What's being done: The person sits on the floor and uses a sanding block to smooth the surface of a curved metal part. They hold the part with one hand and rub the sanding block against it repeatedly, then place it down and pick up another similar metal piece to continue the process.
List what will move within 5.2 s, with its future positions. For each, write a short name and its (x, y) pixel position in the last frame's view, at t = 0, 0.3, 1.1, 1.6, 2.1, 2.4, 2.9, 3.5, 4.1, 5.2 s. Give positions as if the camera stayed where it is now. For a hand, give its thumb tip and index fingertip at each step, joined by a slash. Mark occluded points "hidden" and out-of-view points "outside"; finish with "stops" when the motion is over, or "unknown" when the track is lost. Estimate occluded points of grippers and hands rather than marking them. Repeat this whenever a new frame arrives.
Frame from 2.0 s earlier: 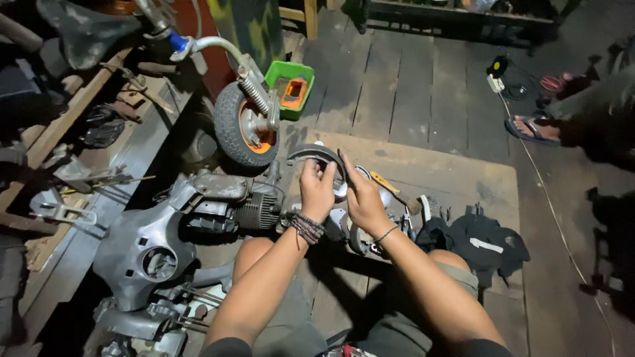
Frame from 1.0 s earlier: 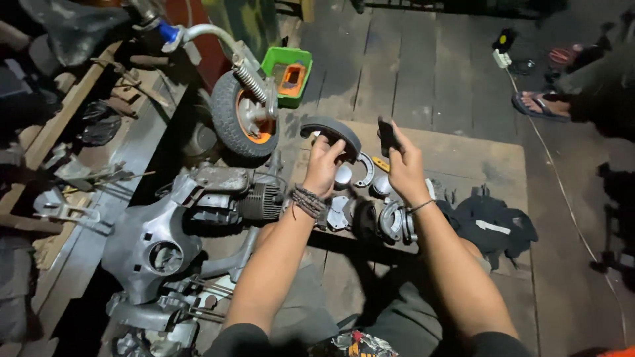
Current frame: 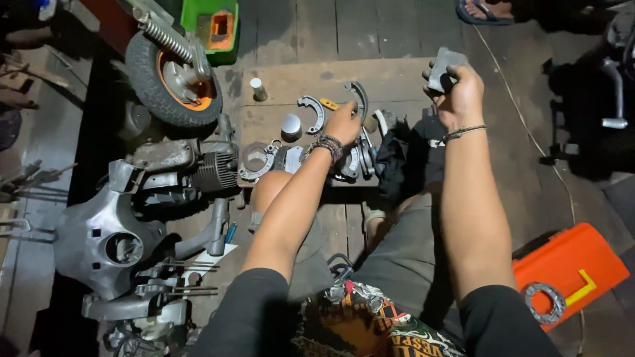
curved metal brake shoe: (360, 97) (359, 93) (331, 72) (329, 73) (332, 66) (333, 63) (331, 68) (335, 76) (334, 108) (334, 108)
gray sandpaper piece: (446, 70) (449, 73) (411, 57) (413, 57) (411, 62) (406, 69) (401, 61) (403, 53) (412, 84) (403, 88)
left hand: (355, 117)/(355, 114) (357, 114)/(354, 106) (335, 102)/(333, 103) (332, 104)/(331, 104) (331, 99)/(329, 94) (330, 95)/(331, 91) (337, 102)/(334, 99) (341, 106)/(337, 104) (342, 140)/(334, 135) (328, 155)/(317, 151)
right hand: (449, 70)/(443, 59) (450, 66)/(454, 63) (410, 50)/(416, 47) (413, 50)/(423, 47) (411, 53)/(415, 49) (410, 57)/(420, 56) (400, 50)/(409, 49) (401, 48)/(406, 43) (410, 76)/(417, 68) (404, 86)/(412, 77)

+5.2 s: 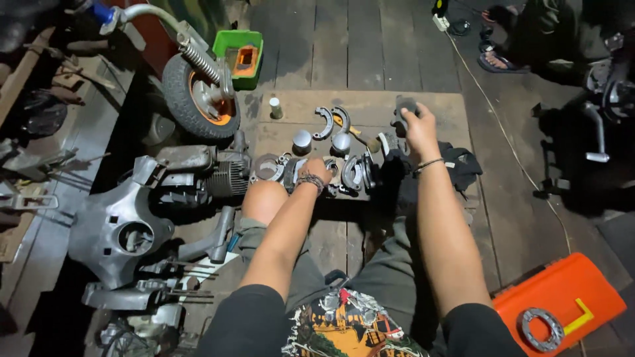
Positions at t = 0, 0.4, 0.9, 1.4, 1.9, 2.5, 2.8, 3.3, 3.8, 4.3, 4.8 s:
gray sandpaper piece: (405, 112) (386, 112) (388, 113) (388, 112) (393, 115) (375, 118) (354, 108) (320, 100) (310, 101) stops
curved metal brake shoe: (291, 173) (291, 173) (291, 173) (290, 175) (320, 155) (320, 141) (311, 130) (290, 137) (297, 129) (307, 137) (304, 140)
left hand: (333, 171)/(323, 168) (333, 173)/(322, 173) (327, 173)/(323, 175) (327, 168)/(322, 173) (328, 158)/(316, 150) (330, 149)/(320, 138) (320, 144)/(312, 121) (292, 133)/(281, 131) (299, 122)/(285, 121) (311, 130)/(301, 127) (307, 130)/(298, 123)
right hand: (405, 110)/(413, 103) (381, 113)/(384, 104) (383, 116)/(386, 107) (383, 114)/(385, 107) (406, 109)/(400, 104) (371, 115)/(369, 106) (342, 115)/(347, 102) (324, 92)/(317, 96) (309, 106)/(310, 91) (310, 114)/(315, 95) (306, 117)/(310, 99)

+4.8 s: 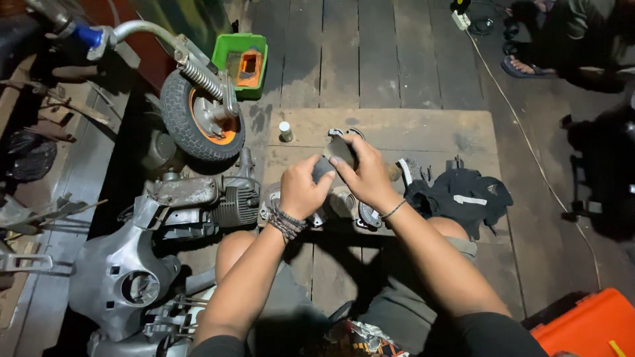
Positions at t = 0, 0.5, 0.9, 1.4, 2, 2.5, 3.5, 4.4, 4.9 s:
curved metal brake shoe: (323, 170) (331, 176) (325, 172) (328, 172) (334, 178) (330, 174) (325, 171) (320, 168) (326, 172)
left hand: (333, 174)/(323, 164) (342, 183)/(333, 175) (335, 178)/(326, 167) (337, 181)/(326, 173) (344, 189)/(332, 177) (339, 183)/(328, 175) (335, 177)/(323, 174) (331, 174)/(320, 161) (336, 181)/(326, 172)

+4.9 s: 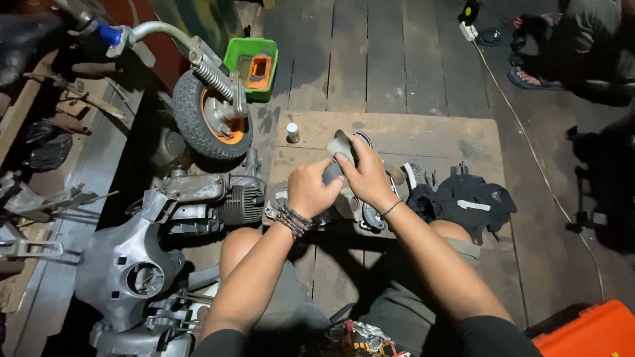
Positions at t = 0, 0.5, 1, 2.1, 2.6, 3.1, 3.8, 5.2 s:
right hand: (339, 156)/(341, 137) (343, 152)/(345, 130) (347, 150)/(353, 128) (340, 155)/(342, 135) stops

